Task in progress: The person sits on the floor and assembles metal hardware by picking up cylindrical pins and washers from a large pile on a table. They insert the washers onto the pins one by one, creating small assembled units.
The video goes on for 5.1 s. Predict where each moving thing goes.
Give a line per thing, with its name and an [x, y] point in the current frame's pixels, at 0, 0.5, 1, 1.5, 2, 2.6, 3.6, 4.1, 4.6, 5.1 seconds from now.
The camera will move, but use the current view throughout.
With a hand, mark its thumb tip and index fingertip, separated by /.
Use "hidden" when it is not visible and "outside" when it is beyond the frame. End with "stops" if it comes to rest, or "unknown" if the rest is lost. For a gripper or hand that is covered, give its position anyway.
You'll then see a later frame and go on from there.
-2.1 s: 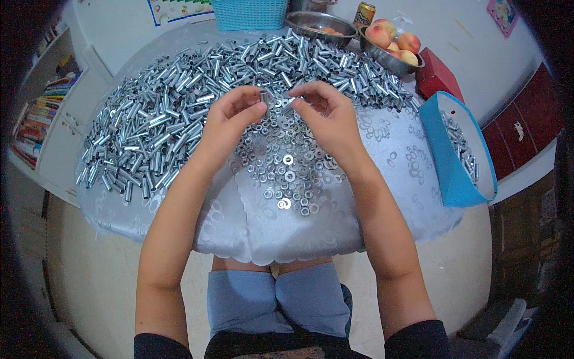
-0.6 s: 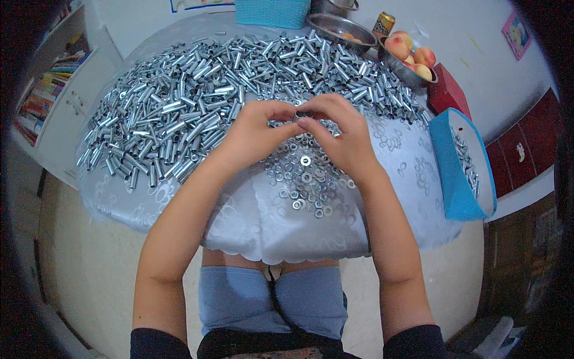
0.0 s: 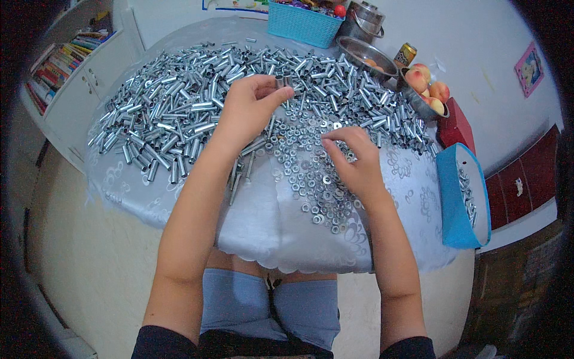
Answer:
silver metal sleeves: [283, 83] [273, 79] [271, 77] [275, 77] [314, 112] [317, 128] [315, 122] [311, 112] [304, 99] [308, 103]
silver metal bolts: [248, 167] [253, 166] [246, 173] [238, 181] [345, 142] [342, 147] [327, 161] [320, 154] [317, 138] [321, 138]
left hand: [294, 92]/[282, 99] [281, 85]/[273, 85] [280, 85]/[269, 83] [283, 85]/[273, 85] [318, 122]/[309, 116] [321, 140]/[313, 141] [321, 134]/[308, 139] [317, 123]/[308, 128] [309, 103]/[313, 109] [309, 104]/[316, 108]
right hand: [330, 143]/[330, 138] [264, 178]/[253, 173] [255, 194]/[244, 188] [250, 193]/[239, 186] [345, 140]/[344, 137] [339, 153]/[341, 146] [336, 171]/[336, 158] [333, 163]/[331, 153] [323, 150]/[320, 144] [328, 144]/[316, 145]

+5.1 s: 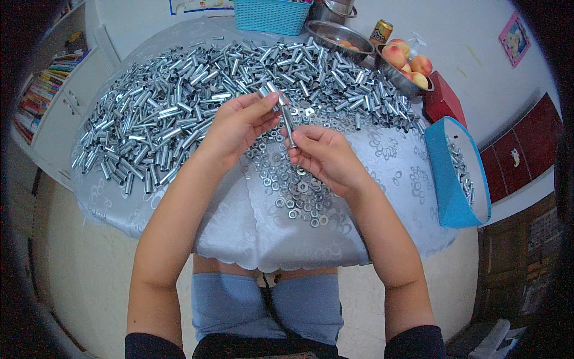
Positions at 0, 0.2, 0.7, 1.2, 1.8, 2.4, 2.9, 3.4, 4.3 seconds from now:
silver metal sleeves: [271, 92] [269, 93] [273, 94] [274, 94] [287, 106] [300, 113] [302, 125] [297, 127] [295, 130]
left hand: [271, 94]/[281, 97] [269, 94]/[280, 97] [274, 95]/[285, 100] [277, 96]/[287, 100] [293, 115]/[289, 120] [302, 128]/[299, 122] [301, 139]/[297, 135] [298, 137]/[293, 133] [297, 139]/[294, 132]
right hand: [297, 133]/[285, 136] [297, 134]/[283, 136] [300, 133]/[286, 134] [302, 132]/[287, 133] [303, 131]/[294, 120] [320, 117]/[301, 115] [312, 121]/[299, 110] [308, 120]/[292, 116] [301, 124]/[293, 117]

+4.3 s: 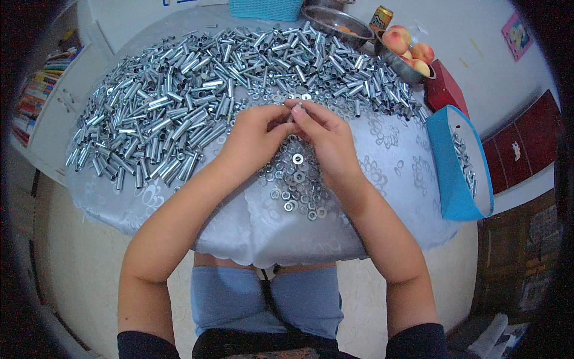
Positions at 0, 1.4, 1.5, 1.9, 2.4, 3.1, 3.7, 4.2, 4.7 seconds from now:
silver metal sleeves: [291, 117] [299, 138] [300, 139] [305, 137] [302, 138] [301, 145] [297, 137] [295, 136] [299, 135]
left hand: [293, 127]/[291, 119] [301, 153]/[287, 153] [302, 153]/[287, 156] [307, 154]/[302, 148] [315, 159]/[315, 134] [326, 159]/[304, 169] [324, 151]/[298, 171] [322, 147]/[302, 164] [324, 150]/[296, 169]
right hand: [297, 110]/[288, 103] [315, 135]/[311, 125] [314, 136]/[311, 128] [319, 130]/[317, 122] [318, 128]/[317, 119] [316, 128]/[312, 119] [312, 131]/[306, 112] [311, 131]/[302, 117] [312, 118]/[305, 114]

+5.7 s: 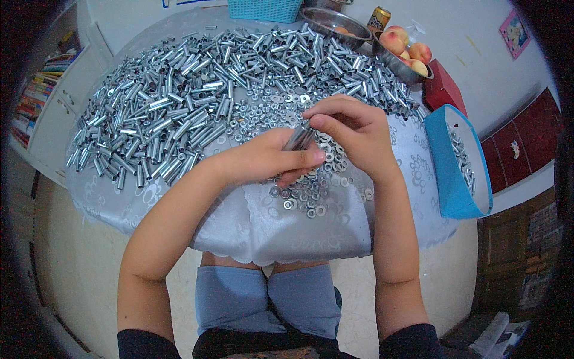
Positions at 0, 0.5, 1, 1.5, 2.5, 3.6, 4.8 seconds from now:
silver metal sleeves: [299, 138] [304, 131] [304, 137] [292, 125] [295, 128] [284, 115] [282, 124]
left hand: [325, 156]/[308, 165] [320, 146]/[323, 118] [318, 150]/[311, 162] [308, 133]/[301, 144] [311, 137]/[295, 151] [301, 125]/[286, 136] [304, 134]/[296, 144]
right hand: [314, 122]/[310, 115] [318, 123]/[316, 114] [312, 124]/[310, 117] [324, 112]/[323, 96] [321, 111]/[316, 102] [320, 123]/[306, 116] [305, 129]/[300, 114]

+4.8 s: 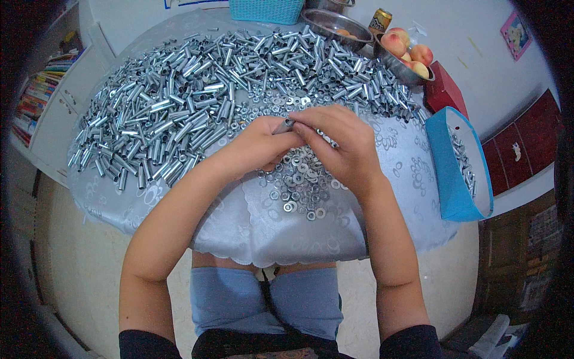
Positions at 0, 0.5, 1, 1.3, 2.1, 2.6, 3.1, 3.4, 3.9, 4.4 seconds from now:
silver metal sleeves: [283, 127] [272, 116] [270, 114] [272, 114] [283, 127] [285, 131] [276, 119] stops
flat metal washer: hidden hidden [306, 135] [312, 117] [294, 115] [294, 129] hidden hidden hidden hidden
left hand: [305, 137]/[296, 146] [296, 125]/[287, 133] [298, 123]/[283, 130] [296, 125]/[286, 134] [303, 140]/[292, 148] [307, 144]/[293, 150] [301, 129]/[291, 135] stops
right hand: [305, 132]/[300, 117] [324, 109]/[319, 95] [315, 141]/[313, 137] [320, 126]/[314, 119] [321, 121]/[308, 109] [311, 114]/[306, 103] [312, 143]/[312, 134] [314, 138]/[313, 133] [318, 138]/[316, 132] [316, 134]/[316, 130]

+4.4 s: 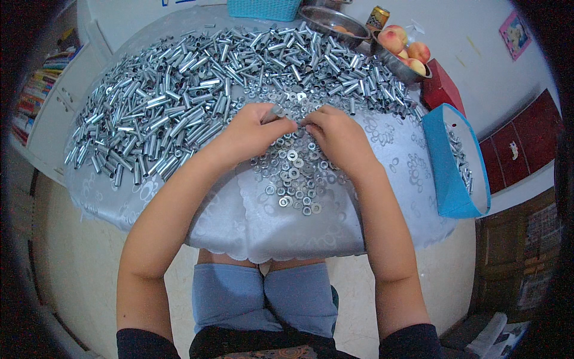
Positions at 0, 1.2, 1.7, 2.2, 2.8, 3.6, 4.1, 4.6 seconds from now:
silver metal sleeves: [272, 115] [282, 124] [284, 126] [281, 122] [276, 117] [266, 108] [264, 105] [269, 109]
flat metal washer: [302, 125] [294, 110] [295, 112] [291, 110] [284, 113] [267, 104] [262, 101] [269, 105]
left hand: [293, 126]/[287, 134] [301, 138]/[292, 147] [303, 141]/[291, 148] [301, 134]/[292, 141] [298, 126]/[299, 127] [294, 125]/[275, 129] [292, 120]/[269, 123] [295, 124]/[276, 131]
right hand: [312, 130]/[312, 125] [307, 115]/[307, 109] [307, 112]/[309, 105] [309, 115]/[307, 104] [303, 123]/[294, 106] [315, 126]/[287, 99] [317, 124]/[311, 112] [309, 126]/[307, 119]

